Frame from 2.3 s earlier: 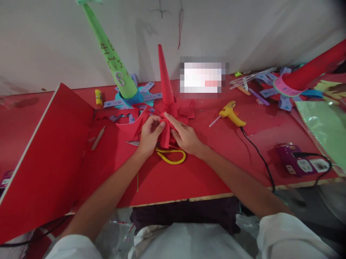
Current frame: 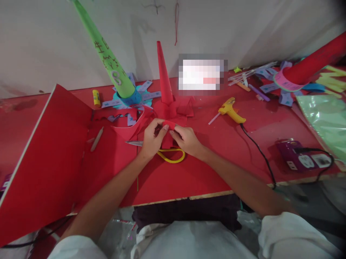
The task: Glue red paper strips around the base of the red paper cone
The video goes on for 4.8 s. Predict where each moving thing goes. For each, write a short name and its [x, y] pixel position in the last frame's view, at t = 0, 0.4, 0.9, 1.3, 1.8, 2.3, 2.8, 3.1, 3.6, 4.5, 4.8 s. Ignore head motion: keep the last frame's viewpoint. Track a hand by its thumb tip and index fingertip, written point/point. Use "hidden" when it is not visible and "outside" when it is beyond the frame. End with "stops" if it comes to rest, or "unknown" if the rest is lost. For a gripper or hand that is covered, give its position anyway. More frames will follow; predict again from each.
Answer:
red paper cone with round base: [167, 91] [167, 91] [167, 91] [167, 91] [167, 91] [164, 89] [153, 70] [153, 84] [167, 97] stops
scissors with yellow and red handles: [161, 150] [150, 146] [157, 148] [131, 139] [118, 138] stops
bunch of red paper strips: [168, 135] [189, 115] [188, 116] [187, 117] [172, 141] [173, 140] [180, 125] [197, 111] [181, 138] [170, 139] [172, 146]
left hand: [168, 124]/[167, 126] [176, 147]/[178, 144] [174, 159]/[177, 158] [141, 155]/[147, 155] [126, 138]/[135, 126] [172, 103]/[166, 94] [161, 88]/[148, 67] [166, 105]/[156, 86] [172, 122]/[165, 101] [162, 124]/[161, 122] [169, 131]/[170, 130]
right hand: [169, 131]/[169, 134] [192, 111]/[194, 121] [192, 111]/[192, 121] [191, 111]/[192, 121] [171, 134]/[163, 132] [170, 133]/[165, 132] [184, 121]/[177, 117] [203, 104]/[204, 115] [179, 132]/[180, 136] [182, 131]/[194, 139] [185, 129]/[187, 128]

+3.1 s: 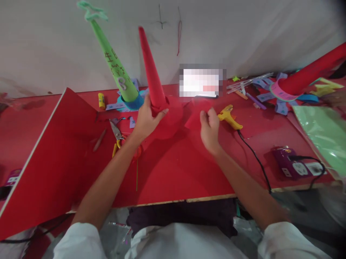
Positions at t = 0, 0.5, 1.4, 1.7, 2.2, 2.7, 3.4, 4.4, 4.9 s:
red paper cone with round base: [156, 91] [169, 103] stops
yellow hot glue gun: [227, 115] [227, 115] [227, 115] [227, 115] [227, 115] [227, 115] [225, 113] [225, 110] [210, 117]
bunch of red paper strips: [196, 117] [180, 141] [170, 141] [171, 148] [177, 150] [168, 158] [167, 162] stops
single red paper strip: hidden hidden hidden [181, 134] [185, 129] [173, 136] [179, 145] stops
left hand: [167, 110]/[158, 93] [172, 126]/[167, 106] [162, 128]/[162, 126] [169, 135]/[170, 134] [181, 154]/[178, 147] [173, 145]/[173, 144] [173, 146]/[178, 140] stops
right hand: [202, 111]/[202, 121] [179, 136]/[180, 140] [182, 136]/[193, 144] [184, 133]/[186, 133] [190, 127]/[192, 128] [177, 135]/[178, 133] [220, 120]/[218, 115] [230, 122]/[227, 109] [216, 124]/[212, 114]

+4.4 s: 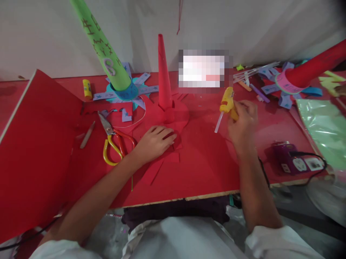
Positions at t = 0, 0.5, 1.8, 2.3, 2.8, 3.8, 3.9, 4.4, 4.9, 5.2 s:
yellow hot glue gun: [228, 103] [212, 110] [207, 119] [203, 120] [197, 122] [187, 127] stops
single red paper strip: [178, 140] [178, 140] [174, 133] [173, 133] [178, 139] stops
left hand: [169, 141]/[175, 137] [170, 140]/[174, 137] [169, 131]/[169, 128] [168, 131]/[173, 128] [171, 140]/[175, 138] [171, 141]/[173, 140] stops
right hand: [232, 116]/[230, 101] [219, 118]/[216, 107] [204, 122]/[204, 124] [201, 123]/[200, 123] unknown

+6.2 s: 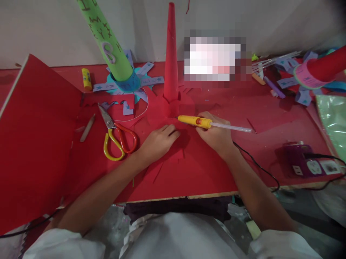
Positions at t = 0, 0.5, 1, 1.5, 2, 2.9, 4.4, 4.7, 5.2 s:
yellow hot glue gun: [196, 122] [199, 120] [202, 122] [216, 110] [212, 113] stops
single red paper strip: [183, 135] [183, 135] [183, 135] [183, 135] [179, 131] [174, 123] stops
left hand: [175, 136]/[176, 135] [173, 136]/[176, 135] [173, 136]/[176, 135] [174, 135]/[176, 135] [171, 130]/[170, 131] [169, 119]/[170, 122] [168, 119]/[168, 121] [167, 121]/[167, 122] [169, 129]/[171, 121]
right hand: [200, 125]/[197, 121] [201, 124]/[197, 120] [200, 124]/[199, 122] [216, 118]/[216, 111] [219, 118]/[217, 109] [183, 133]/[173, 127] stops

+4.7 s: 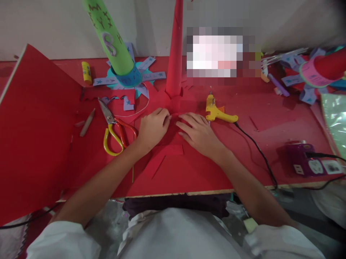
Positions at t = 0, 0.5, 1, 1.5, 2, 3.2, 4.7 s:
left hand: [168, 117]/[168, 119] [169, 125]/[172, 117] [170, 126]/[172, 118] [172, 127]/[171, 118] [169, 125]/[169, 120] [166, 126]/[169, 120] [163, 125]/[162, 125]
right hand: [181, 131]/[174, 124] [181, 131]/[176, 123] [180, 127]/[175, 116] [181, 126]/[175, 115] [187, 125]/[174, 116] [188, 127]/[173, 120] [188, 126]/[178, 120]

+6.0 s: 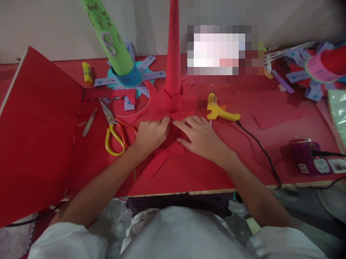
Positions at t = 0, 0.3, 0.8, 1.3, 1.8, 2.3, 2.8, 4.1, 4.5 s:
single red paper strip: [175, 117] [175, 117] [178, 117] [180, 117] [187, 115] [187, 120] [184, 131] [180, 118] [181, 123]
left hand: [163, 125]/[164, 121] [164, 124]/[165, 119] [168, 124]/[166, 114] [168, 124]/[166, 114] [168, 124]/[165, 114] [167, 118]/[172, 117] [182, 129]/[181, 116] [178, 127]/[181, 125] [177, 123]/[177, 124]
right hand: [179, 137]/[174, 123] [186, 130]/[175, 121] [188, 126]/[177, 127] [189, 127]/[180, 130] [199, 114]/[197, 111] [194, 118]/[190, 112] [185, 125]/[179, 123] [186, 127]/[182, 124] [184, 128]/[184, 129]

